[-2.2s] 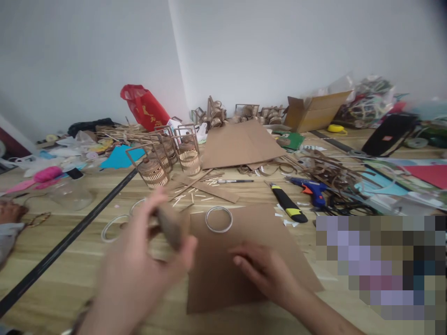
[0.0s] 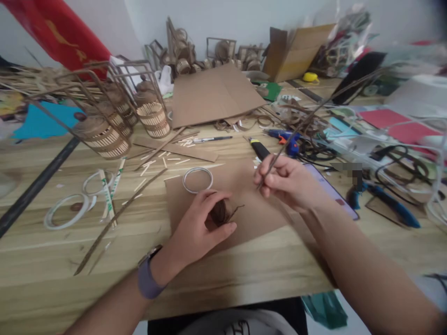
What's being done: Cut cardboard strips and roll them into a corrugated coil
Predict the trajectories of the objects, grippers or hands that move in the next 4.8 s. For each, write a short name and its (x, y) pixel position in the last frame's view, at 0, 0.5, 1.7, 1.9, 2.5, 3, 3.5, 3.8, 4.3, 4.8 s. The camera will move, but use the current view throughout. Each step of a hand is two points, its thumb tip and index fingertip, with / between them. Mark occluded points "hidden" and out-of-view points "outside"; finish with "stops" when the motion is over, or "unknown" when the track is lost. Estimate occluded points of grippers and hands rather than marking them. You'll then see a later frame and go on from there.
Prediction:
corrugated cardboard coil: (219, 213) (219, 206) (217, 232) (218, 235) (217, 227) (218, 231) (221, 231) (215, 213) (216, 207) (216, 208)
long cardboard strip: (307, 116) (296, 106) (226, 156) stops
thin white tape roll: (198, 181) (198, 181) (209, 188) (216, 188) (210, 185) (211, 188) (211, 186) (201, 178) (202, 174) (202, 174)
small piece of white tape: hidden hidden hidden hidden hidden hidden hidden (247, 172) (229, 203) (227, 202)
left hand: (233, 222)/(232, 198) (230, 221)/(222, 181) (223, 264)/(231, 215) (225, 271)/(233, 216) (223, 261)/(226, 207) (225, 261)/(228, 215) (227, 263)/(231, 212) (222, 240)/(221, 196) (227, 228)/(219, 187) (227, 227)/(219, 186)
right hand: (265, 179)/(263, 173) (254, 186)/(253, 184) (229, 195)/(218, 191) (233, 191)/(230, 165) (245, 173)/(244, 161) (239, 183)/(229, 183) (241, 181)/(239, 184) (250, 167)/(250, 172) (231, 200)/(231, 202) (226, 204)/(227, 202)

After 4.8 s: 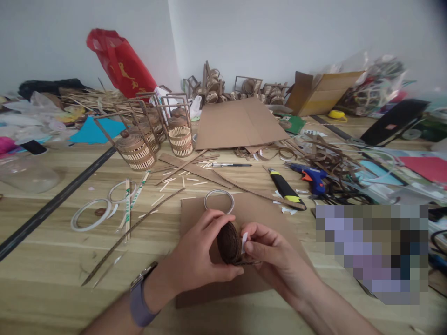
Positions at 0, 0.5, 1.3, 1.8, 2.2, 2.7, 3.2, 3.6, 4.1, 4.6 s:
corrugated cardboard coil: (230, 243) (230, 243) (229, 245) (226, 235) stops
small piece of white tape: (244, 242) (241, 239) (238, 235) (236, 233) (237, 232) (235, 228) stops
left hand: (240, 270)/(236, 219) (241, 272)/(237, 222) (238, 268)/(236, 223) (222, 247)/(228, 213) (223, 247)/(231, 215) (221, 243)/(227, 211) stops
right hand: (245, 245)/(244, 240) (243, 248)/(240, 231) (240, 251)/(233, 240) (247, 239)/(241, 241) (240, 240)/(235, 240) (241, 237)/(235, 236) (242, 237)/(236, 240) stops

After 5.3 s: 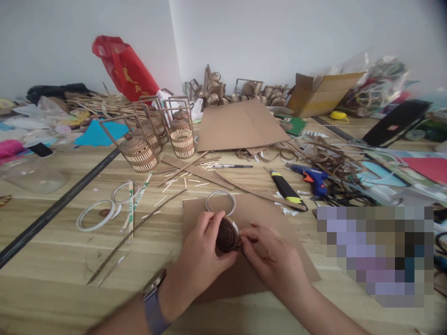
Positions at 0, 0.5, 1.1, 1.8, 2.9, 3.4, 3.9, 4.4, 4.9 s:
corrugated cardboard coil: (228, 235) (228, 236) (231, 240) (226, 233) (234, 242) (226, 236) (226, 239) (224, 236) (228, 241)
long cardboard strip: (250, 193) (250, 193) (250, 193) (250, 193) (250, 193) (250, 193) (253, 191) (314, 183) (316, 188)
left hand: (224, 245)/(226, 214) (227, 245)/(227, 215) (232, 255)/(231, 218) (232, 247)/(227, 212) (233, 254)/(242, 219) (234, 245)/(233, 218) (234, 250)/(233, 218) (231, 246)/(234, 216) (233, 252)/(237, 220)
right hand: (248, 236)/(239, 241) (247, 235)/(242, 244) (276, 207)/(275, 206) (274, 213)/(265, 210) (245, 242)/(257, 250) (263, 210)/(264, 220) (283, 205)/(274, 203) (265, 210)/(262, 215) (253, 228)/(256, 227)

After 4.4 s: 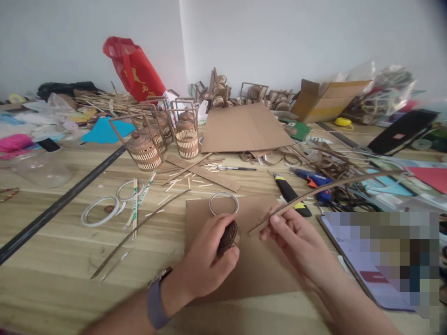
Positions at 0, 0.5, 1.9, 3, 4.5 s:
corrugated cardboard coil: (228, 237) (232, 243) (233, 254) (230, 250) (235, 244)
long cardboard strip: (321, 188) (323, 193) (255, 200) (262, 204) (261, 204)
left hand: (235, 248)/(238, 218) (237, 254)/(241, 222) (235, 260)/(246, 230) (238, 268)/(240, 226) (239, 267)/(241, 218)
right hand: (271, 213)/(267, 218) (259, 231)/(261, 230) (242, 239)/(252, 262) (244, 245)/(252, 265) (247, 235)/(254, 253)

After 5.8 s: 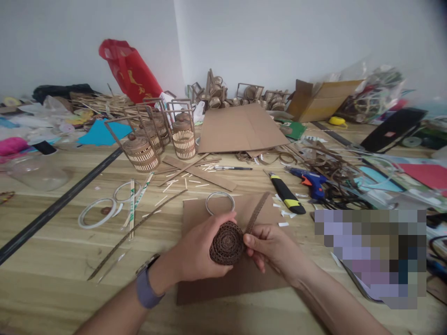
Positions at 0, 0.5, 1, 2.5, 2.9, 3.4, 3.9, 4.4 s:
corrugated cardboard coil: (227, 243) (232, 231) (229, 232) (212, 232) (226, 266) stops
long cardboard strip: (256, 211) (260, 207) (259, 222) (239, 248) (259, 310) (259, 306) (262, 305) (265, 302)
thin white tape roll: (220, 204) (220, 204) (220, 204) (218, 204) (228, 217) (229, 217) (227, 217) (226, 216)
left hand: (226, 264)/(236, 217) (229, 255)/(230, 207) (221, 243)/(227, 212) (215, 261)/(222, 216) (223, 310)/(241, 247) (221, 306)/(241, 246) (223, 301)/(239, 246) (226, 298)/(239, 244)
right hand: (241, 236)/(248, 253) (240, 228)/(249, 246) (229, 236)/(243, 256) (235, 216)/(222, 209) (255, 218)/(248, 203) (260, 209)/(263, 198) (259, 216)/(251, 204) (255, 220)/(249, 215)

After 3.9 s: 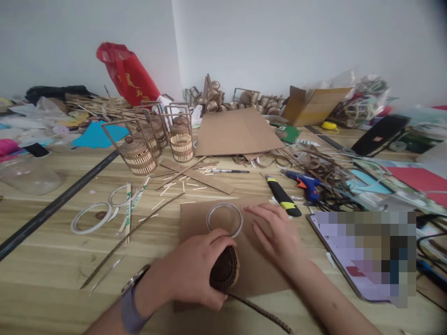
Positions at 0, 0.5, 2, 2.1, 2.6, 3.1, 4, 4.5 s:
corrugated cardboard coil: (224, 268) (225, 267) (227, 248) (228, 248) (227, 248) (229, 250) (223, 239) (223, 241)
long cardboard strip: (260, 310) (263, 306) (267, 278) (266, 276) (266, 295) (271, 284) (261, 267) (260, 272)
thin white tape roll: (225, 221) (223, 220) (221, 209) stops
small piece of white tape: hidden (243, 224) (239, 237) (239, 236) (237, 240) (237, 234) (233, 232) (233, 235)
left hand: (221, 307)/(236, 249) (224, 303)/(236, 247) (230, 276)/(235, 231) (231, 275)/(235, 230) (226, 271)/(232, 227) (230, 276)/(231, 228) (219, 255)/(231, 224) (218, 258)/(233, 229)
right hand: (256, 220)/(248, 208) (252, 223)/(246, 218) (240, 242)/(245, 219) (239, 241)/(245, 218) (240, 245)/(249, 208) (240, 241)/(245, 217) (238, 239)/(235, 242) (237, 242)/(237, 249)

